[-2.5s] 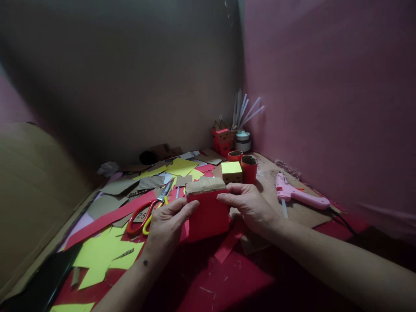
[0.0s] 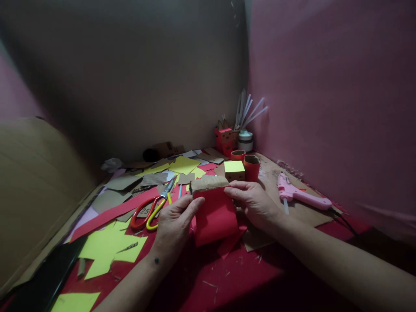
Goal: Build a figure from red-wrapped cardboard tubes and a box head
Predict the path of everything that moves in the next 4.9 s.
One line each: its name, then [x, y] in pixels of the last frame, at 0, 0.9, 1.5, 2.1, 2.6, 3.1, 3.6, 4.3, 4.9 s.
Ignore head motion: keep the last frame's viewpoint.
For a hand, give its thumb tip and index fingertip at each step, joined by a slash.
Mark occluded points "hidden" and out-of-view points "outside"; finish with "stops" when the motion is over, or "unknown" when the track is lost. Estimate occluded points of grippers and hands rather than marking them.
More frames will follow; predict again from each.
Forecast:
cardboard tube with red paper wrap: [212, 199] [213, 201] [206, 198] [212, 195] [211, 200] [206, 192] [208, 175] [207, 168] [206, 175]
left hand: [205, 199]/[206, 205] [208, 201]/[209, 190] [204, 201]/[205, 191] [205, 200]/[209, 188] [212, 205]/[213, 196] [201, 196]/[205, 185] [204, 196]/[203, 181] [204, 186]/[203, 177] [209, 186]/[208, 180]
right hand: [222, 190]/[222, 192] [216, 202]/[211, 192] [209, 200]/[201, 186] [212, 195]/[204, 187] [207, 200]/[201, 189] [216, 188]/[208, 182] [223, 185]/[214, 181] [221, 179]/[216, 177] [216, 178]/[211, 180]

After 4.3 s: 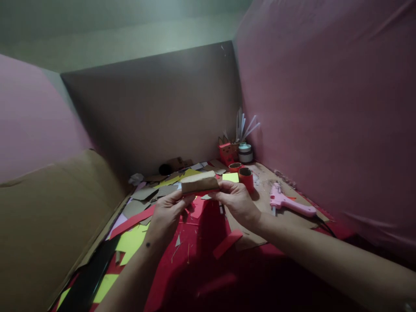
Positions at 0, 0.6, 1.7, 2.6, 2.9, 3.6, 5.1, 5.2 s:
cardboard tube with red paper wrap: [200, 185] [203, 189] [201, 194] [202, 193] [202, 194] [202, 194] [207, 209] [206, 210]
left hand: [198, 198]/[199, 191] [204, 197]/[205, 192] [200, 203]/[200, 200] [203, 203]/[204, 201] [203, 204]/[203, 200] [204, 203]/[204, 201] [204, 207]/[203, 207] [203, 207]/[203, 205]
right hand: [208, 193]/[206, 191] [209, 191]/[207, 192] [208, 202]/[203, 200] [208, 201]/[205, 200] [208, 201]/[205, 201] [209, 199]/[206, 200] [209, 201]/[211, 205] [209, 202]/[211, 206]

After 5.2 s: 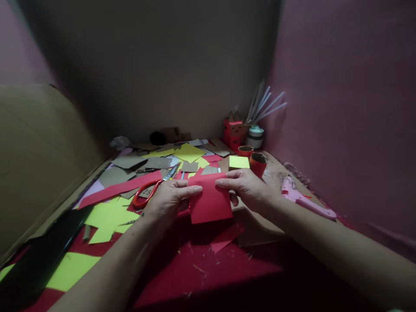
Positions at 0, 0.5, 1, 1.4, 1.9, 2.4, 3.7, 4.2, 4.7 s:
cardboard tube with red paper wrap: [209, 194] [213, 195] [215, 191] [216, 196] [218, 201] [218, 204] hidden [190, 191] [200, 189]
left hand: [206, 190]/[204, 188] [194, 171]/[196, 189] [198, 182]/[197, 169] [200, 188]/[207, 175] [199, 194]/[209, 197] [196, 195]/[210, 193] unknown
right hand: [215, 185]/[215, 191] [222, 187]/[226, 189] [226, 184]/[228, 186] [226, 189]/[228, 190] [226, 193]/[225, 195] [223, 192]/[228, 196] [230, 183]/[228, 193] [226, 188]/[225, 198] [222, 194]/[219, 193]

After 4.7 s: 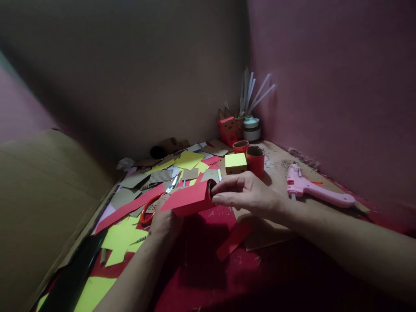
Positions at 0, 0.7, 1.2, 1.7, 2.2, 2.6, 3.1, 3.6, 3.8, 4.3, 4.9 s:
cardboard tube with red paper wrap: [192, 198] [210, 200] [213, 203] [212, 199] [207, 200] [208, 199] [213, 198] [207, 199] stops
left hand: [192, 192]/[192, 190] [199, 200]/[199, 190] [198, 202]/[206, 192] [199, 207]/[207, 186] [207, 204]/[207, 185] [208, 202]/[206, 188] [207, 203]/[215, 188] [199, 189]/[204, 208] [197, 188]/[207, 192] [199, 188]/[210, 196] [200, 188]/[209, 188]
right hand: [212, 202]/[211, 199] [222, 192]/[233, 192] [225, 192]/[234, 190] unknown

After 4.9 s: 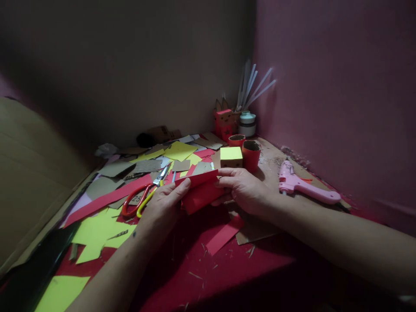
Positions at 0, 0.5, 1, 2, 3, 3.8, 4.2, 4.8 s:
left hand: [194, 179]/[203, 181] [188, 178]/[195, 176] [196, 181]/[197, 179] [197, 181]/[194, 184] [200, 180]/[194, 176] [200, 181]/[194, 177] [195, 181]/[190, 180] [196, 181]/[189, 183]
right hand: [211, 186]/[201, 175] [213, 187]/[203, 177] [213, 184]/[205, 176] [212, 188]/[206, 181] [208, 188]/[203, 178] [208, 180]/[216, 176] [204, 187]/[209, 175] [207, 183]/[213, 178]

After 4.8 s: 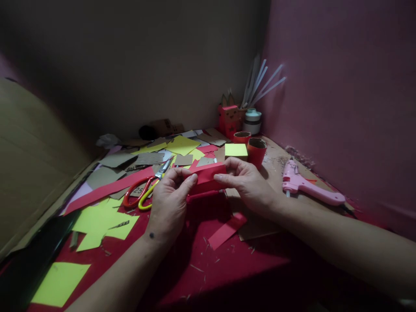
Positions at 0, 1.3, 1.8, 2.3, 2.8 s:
left hand: [201, 174]/[193, 176] [212, 179]/[194, 168] [203, 179]/[185, 166] [213, 182]/[197, 168] [198, 180]/[187, 164]
right hand: [212, 177]/[219, 173] [214, 179]/[220, 170] [217, 178]/[219, 169] [216, 178]/[222, 166] [223, 176]/[220, 164]

